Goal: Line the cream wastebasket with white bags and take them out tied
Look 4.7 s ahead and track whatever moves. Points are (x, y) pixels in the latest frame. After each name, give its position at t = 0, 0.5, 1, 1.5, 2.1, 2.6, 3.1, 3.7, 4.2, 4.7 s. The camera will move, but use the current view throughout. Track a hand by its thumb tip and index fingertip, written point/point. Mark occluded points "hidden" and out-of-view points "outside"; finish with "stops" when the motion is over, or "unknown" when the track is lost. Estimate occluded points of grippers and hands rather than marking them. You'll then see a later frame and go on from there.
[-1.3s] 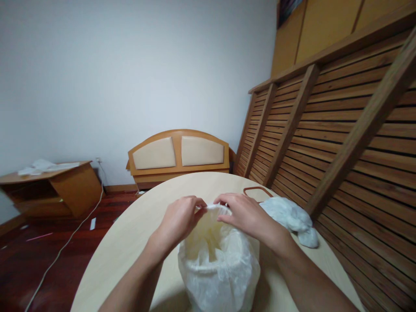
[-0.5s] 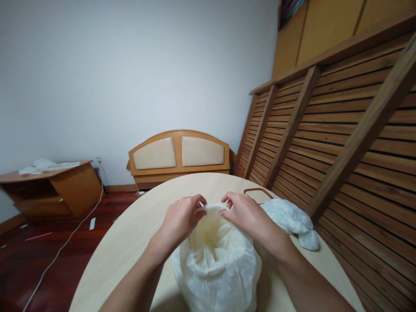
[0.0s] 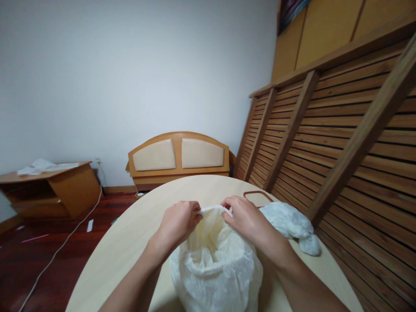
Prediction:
white plastic liner bag: (216, 265) (214, 268) (212, 270) (214, 270) (216, 271) (222, 269) (219, 272) (216, 261) (217, 258) (213, 243)
cream wastebasket: (213, 249) (211, 252) (210, 253) (210, 254) (212, 253) (216, 251) (216, 250) (216, 244) (215, 245) (212, 232)
left hand: (198, 216)/(199, 216) (205, 212)/(202, 215) (204, 210)/(203, 213) (207, 210)/(204, 214) (200, 217)/(201, 214) (199, 214)/(202, 212) (202, 212)/(203, 211) (215, 214)/(211, 212) (216, 237)/(207, 236) (211, 227)/(207, 192)
right hand: (227, 213)/(220, 208) (222, 211)/(216, 209) (221, 211)/(213, 209) (219, 211)/(217, 208) (221, 211)/(219, 212) (223, 208)/(221, 197) (222, 207)/(220, 205) (220, 203)/(221, 209) (216, 234)/(211, 222) (219, 235)/(211, 200)

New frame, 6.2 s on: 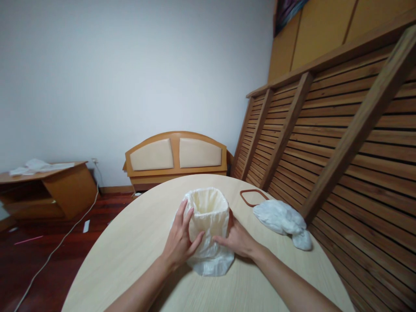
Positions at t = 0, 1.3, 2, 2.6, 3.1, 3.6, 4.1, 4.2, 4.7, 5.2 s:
white plastic liner bag: (209, 232) (207, 234) (207, 234) (207, 234) (207, 234) (207, 234) (203, 236) (203, 236) (201, 249) (203, 250)
cream wastebasket: (209, 224) (207, 225) (207, 225) (207, 225) (207, 225) (207, 225) (203, 227) (203, 229) (201, 238) (203, 238)
brown wastebasket rim ring: (255, 198) (234, 188) (203, 204) (212, 212) (210, 212) (194, 190) (184, 188) (183, 187) (193, 191) (198, 201)
left hand: (199, 230)/(194, 208) (190, 220)/(195, 208) (190, 227)/(199, 223) (190, 226)/(199, 226) (187, 227)/(200, 219) (185, 214)/(190, 211) (177, 206)/(179, 202) (175, 206)/(178, 201) (180, 207)/(183, 204) (186, 221)/(194, 218)
right hand: (214, 236)/(216, 206) (239, 203)/(235, 199) (219, 234)/(210, 230) (238, 217)/(236, 200) (237, 221)/(231, 216) (226, 218)/(223, 203) (223, 217)/(219, 214) (223, 218)/(219, 215) (218, 226)/(215, 224) (225, 224)/(225, 214)

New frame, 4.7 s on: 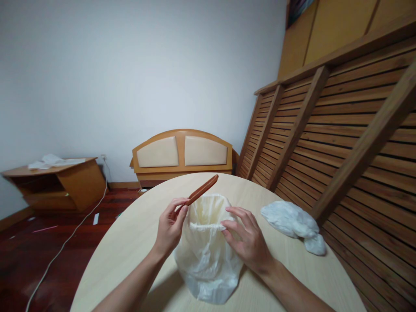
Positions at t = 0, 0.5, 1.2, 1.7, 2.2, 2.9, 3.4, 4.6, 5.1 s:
brown wastebasket rim ring: (202, 190) (207, 201) (212, 207) (212, 208) (211, 209) stops
left hand: (187, 206)/(190, 202) (193, 220)/(201, 217) (196, 227)/(203, 225) (197, 227)/(202, 226) (197, 227)/(202, 227) (196, 227)/(202, 227) (196, 228)/(202, 227) (197, 229)/(201, 230) (199, 232)/(201, 232)
right hand: (225, 227)/(223, 224) (233, 224)/(233, 214) (235, 222)/(230, 212) (235, 221)/(228, 213) (235, 221)/(228, 214) (235, 221)/(227, 215) (234, 221)/(228, 215) (233, 223)/(225, 220) (229, 231)/(221, 224)

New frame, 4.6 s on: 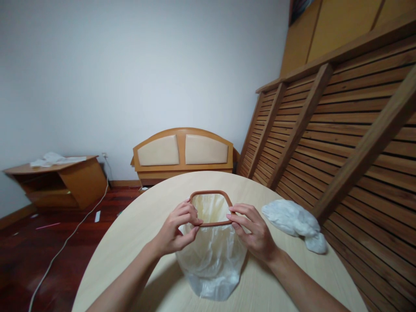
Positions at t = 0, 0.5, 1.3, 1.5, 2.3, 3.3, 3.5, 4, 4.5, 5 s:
white plastic liner bag: (212, 249) (212, 249) (212, 250) (211, 250) (222, 260) (221, 261) stops
cream wastebasket: (212, 237) (212, 237) (212, 238) (211, 237) (222, 247) (221, 248) stops
brown wastebasket rim ring: (211, 208) (212, 209) (212, 208) (211, 209) (224, 220) (221, 220) stops
left hand: (198, 227)/(202, 227) (200, 229)/(202, 229) (203, 229)/(203, 228) (203, 229)/(203, 228) (211, 246)/(214, 243) (205, 229)/(209, 214) (205, 228)/(204, 199) (204, 229)/(205, 201) stops
right hand: (234, 221)/(226, 217) (230, 228)/(222, 221) (226, 229)/(223, 223) (227, 227)/(223, 222) (244, 232)/(234, 197) (243, 230)/(230, 199) (242, 233)/(229, 200) (242, 234)/(228, 201) stops

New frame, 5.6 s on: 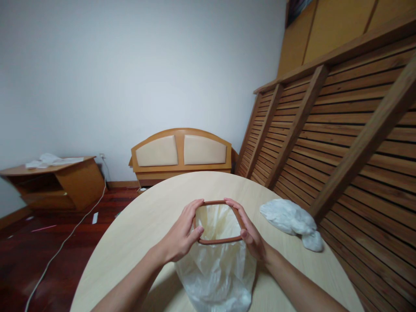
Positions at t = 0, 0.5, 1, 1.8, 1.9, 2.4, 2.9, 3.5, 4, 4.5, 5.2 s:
white plastic liner bag: (217, 263) (217, 264) (218, 264) (214, 260) (212, 251) (213, 247) (217, 245) (219, 247) (218, 243) (218, 240) (212, 243)
cream wastebasket: (217, 250) (217, 250) (218, 251) (214, 246) (212, 240) (213, 238) (215, 236) (216, 236) (215, 233) (214, 231) (211, 233)
brown wastebasket rim ring: (218, 222) (219, 222) (220, 223) (214, 214) (211, 211) (213, 208) (215, 209) (216, 208) (215, 206) (215, 205) (210, 206)
left hand: (203, 228)/(204, 202) (203, 226)/(206, 202) (208, 235)/(213, 207) (207, 230)/(214, 228) (202, 224)/(209, 222) (214, 231)/(215, 224) (211, 230)/(204, 199) (212, 232)/(203, 202) (210, 226)/(205, 204) (209, 227)/(206, 209) (211, 231)/(212, 216)
right hand: (243, 232)/(227, 204) (243, 231)/(227, 204) (243, 234)/(226, 209) (228, 245)/(222, 218) (228, 239)/(220, 218) (221, 230)/(216, 219) (227, 230)/(220, 218) (224, 227)/(234, 198) (227, 227)/(235, 195) (225, 225)/(233, 195) (227, 227)/(219, 212)

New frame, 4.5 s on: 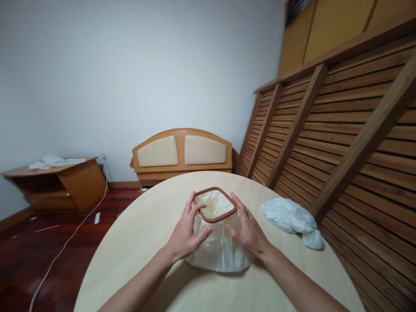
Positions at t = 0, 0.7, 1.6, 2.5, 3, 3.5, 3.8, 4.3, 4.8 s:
white plastic liner bag: (218, 238) (213, 241) (207, 248) (211, 239) (214, 248) (211, 247) (217, 245) (215, 245) (211, 240)
cream wastebasket: (215, 230) (211, 231) (208, 238) (210, 228) (213, 237) (212, 236) (217, 233) (216, 232) (210, 228)
left hand: (209, 225)/(207, 207) (212, 229)/(213, 215) (207, 224)/(211, 222) (204, 220)/(207, 216) (209, 232)/(212, 226) (203, 225)/(205, 202) (198, 217)/(208, 207) (197, 218)/(207, 211) (200, 223)/(207, 214)
right hand: (225, 223)/(233, 194) (227, 226)/(219, 211) (219, 229)/(216, 221) (222, 224)/(219, 212) (219, 229)/(217, 226) (223, 234)/(225, 225) (236, 212)/(227, 203) (225, 224)/(223, 215) (228, 223)/(224, 200)

